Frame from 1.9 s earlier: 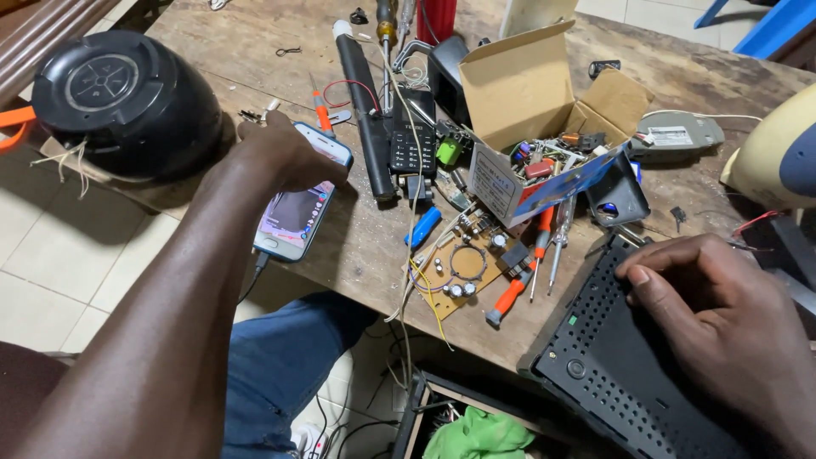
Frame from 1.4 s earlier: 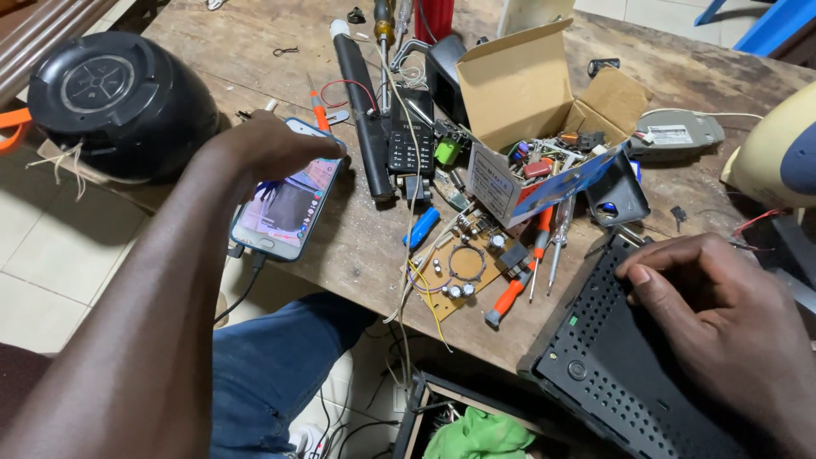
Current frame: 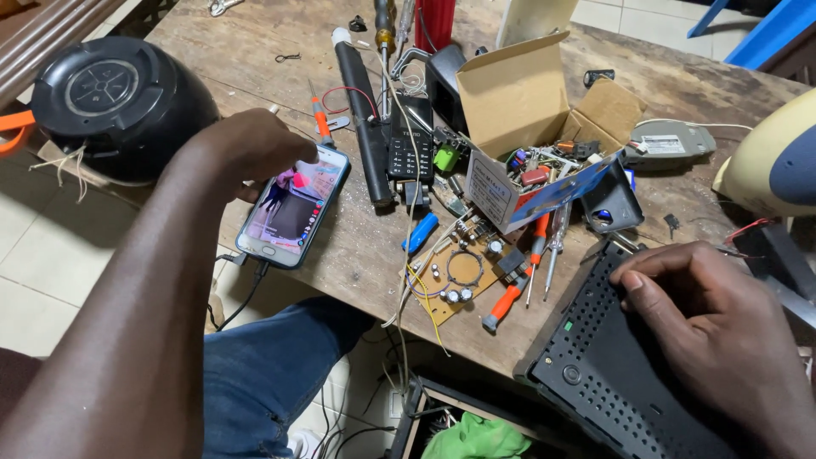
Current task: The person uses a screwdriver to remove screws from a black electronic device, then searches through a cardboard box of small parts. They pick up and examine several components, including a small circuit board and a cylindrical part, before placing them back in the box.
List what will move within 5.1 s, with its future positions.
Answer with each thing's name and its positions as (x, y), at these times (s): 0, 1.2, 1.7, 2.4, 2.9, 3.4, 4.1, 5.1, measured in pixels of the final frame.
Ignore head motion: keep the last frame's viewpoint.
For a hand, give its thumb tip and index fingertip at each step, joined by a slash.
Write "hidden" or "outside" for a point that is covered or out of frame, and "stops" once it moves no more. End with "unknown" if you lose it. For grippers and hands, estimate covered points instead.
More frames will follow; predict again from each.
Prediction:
open cardboard box of small parts: (546, 159) (554, 156) (706, 221) (731, 346) (719, 314) (735, 309) (737, 313) (725, 332)
black perforated electronic device: (634, 367) (649, 371) (726, 434) stops
red rectangular capacitor: (535, 175) (535, 175) (535, 175) (535, 175) (654, 346) hidden hidden hidden
left hand: (311, 155)/(293, 176) (507, 188)/(505, 210) (610, 290)/(627, 274) (616, 351)/(603, 353) (615, 338)/(613, 328) (611, 342)/(617, 322) (604, 324)/(614, 333) (579, 321)/(577, 313)

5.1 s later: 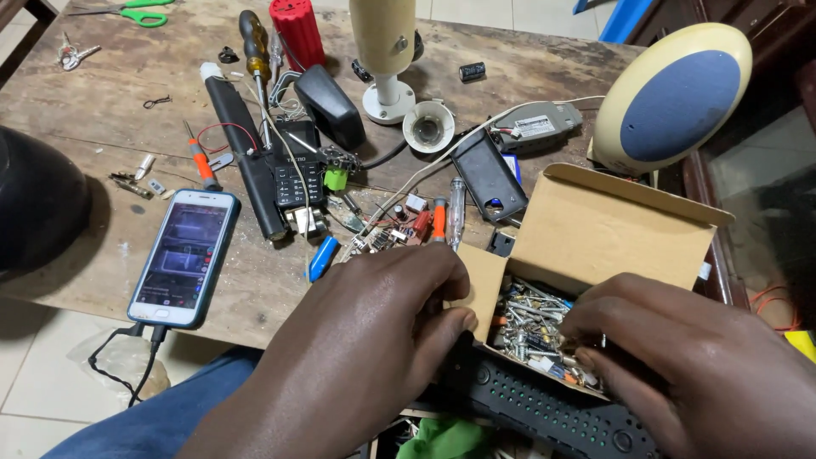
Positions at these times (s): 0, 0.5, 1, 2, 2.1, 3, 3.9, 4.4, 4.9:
red rectangular capacitor: hidden hidden (535, 322) (523, 304) stops
left hand: (454, 319)/(450, 311) (460, 321)/(453, 314) (462, 319)/(450, 317) (445, 329)/(450, 332) (447, 334)/(444, 343) (508, 370)/(493, 362) (506, 378)/(504, 326) (496, 380)/(503, 284) (514, 380)/(473, 280)
right hand: (582, 351)/(565, 342) (559, 376)/(532, 321) (550, 349)/(545, 313) (553, 373)/(505, 333) (534, 369)/(507, 309) (554, 334)/(544, 312) (588, 334)/(564, 314) (571, 356)/(550, 317) (596, 349)/(565, 314)

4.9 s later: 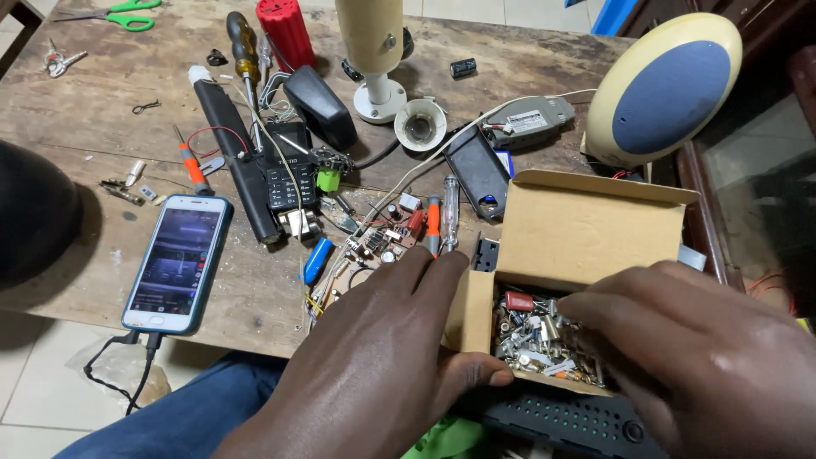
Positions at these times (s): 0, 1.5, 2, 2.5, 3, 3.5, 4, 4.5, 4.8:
right hand: (591, 344)/(559, 310) (568, 344)/(531, 311) (552, 337)/(539, 308) (540, 350)/(536, 342) (533, 346)/(523, 335) (538, 342)/(557, 353) (561, 335)/(549, 341) (556, 355)/(539, 335) (520, 367)/(490, 304)

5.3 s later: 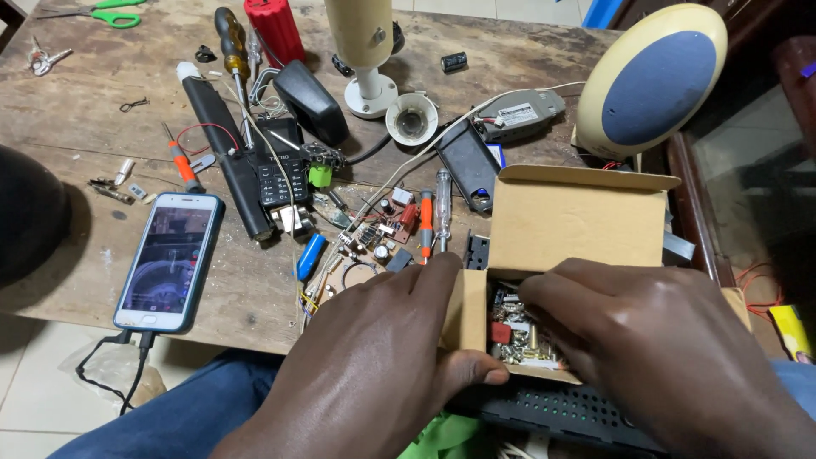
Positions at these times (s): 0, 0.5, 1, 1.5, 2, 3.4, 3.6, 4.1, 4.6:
open cardboard box of small parts: (570, 278) (571, 277) (578, 283) (570, 288) (570, 285) (570, 278) (570, 278) (545, 281) (542, 271)
black perforated electronic device: (551, 405) (551, 405) (551, 405) (551, 405) (551, 405) (551, 405) (553, 396) (515, 392) (542, 376)
small green circuit board: hidden hidden hidden hidden hidden (601, 302) (602, 299) (590, 294) (576, 289)
red rectangular capacitor: (500, 333) (500, 333) (549, 353) (535, 349) stops
left hand: (505, 376)/(447, 298) (500, 377)/(447, 291) (514, 392)/(442, 313) (507, 379)/(438, 314) (500, 387)/(433, 314) (505, 372)/(456, 263) (543, 368)/(506, 373) (574, 404)/(566, 428) (597, 414)/(586, 442)
right hand: (547, 327)/(547, 311) (491, 355)/(487, 339) (546, 356)/(574, 358) (565, 377)/(529, 341) (510, 367)/(521, 357) (594, 415)/(572, 343) (533, 411)/(569, 358) (546, 369)/(592, 380) (604, 322)/(597, 305)

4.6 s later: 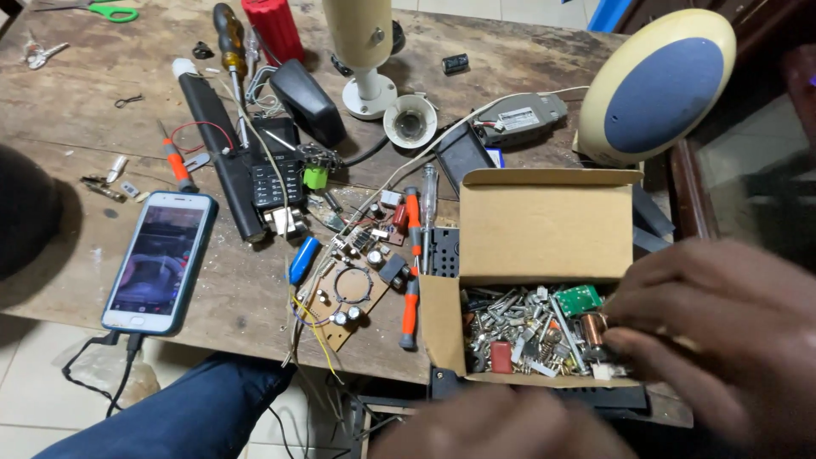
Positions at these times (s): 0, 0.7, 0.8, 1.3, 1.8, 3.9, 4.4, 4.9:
open cardboard box of small parts: (544, 286) (553, 277) (555, 276) (545, 286) (547, 289) (562, 291) stops
black perforated electronic device: (542, 393) (556, 407) stops
copper coil component with white plastic tab: (593, 330) (573, 345) (570, 347) (553, 359) (543, 294) (561, 295) (564, 288) (568, 281)
left hand: (598, 435)/outside (605, 361)/(621, 345) (612, 360)/(631, 346) (526, 348)/(563, 342) (537, 312)/(561, 247) (559, 315)/(568, 279) (559, 334)/(588, 251) (555, 306)/(572, 266)
right hand: (607, 335)/(599, 317) (646, 336)/(650, 285) (646, 339)/(647, 287) (632, 351)/(633, 294) (633, 348)/(635, 293) unknown

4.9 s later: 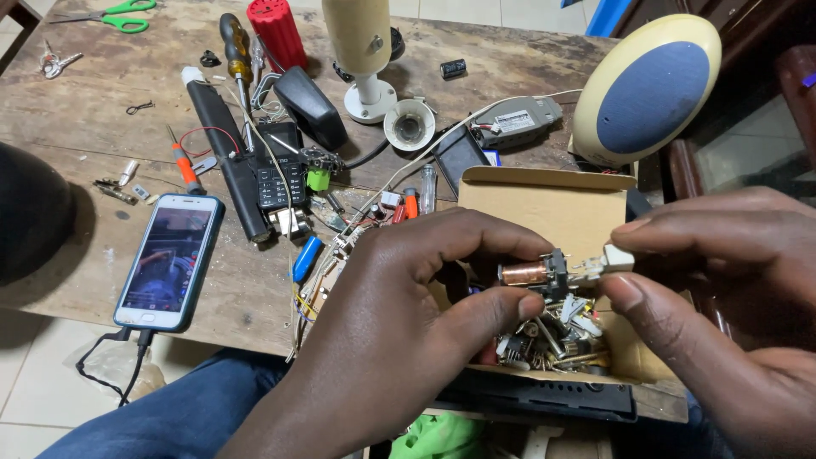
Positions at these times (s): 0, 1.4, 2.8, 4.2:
open cardboard box of small parts: (543, 280) (543, 280) (537, 271) (531, 261)
copper coil component with white plastic tab: (551, 273) (543, 265) hidden (402, 235)
left hand: (536, 294)/(552, 257) (524, 284)/(537, 227) (465, 284)/(448, 255) (501, 320)/(513, 299)
right hand: (615, 286)/(633, 233) (556, 297)/(603, 230) (521, 335)/(539, 296) (547, 311)/(550, 296)

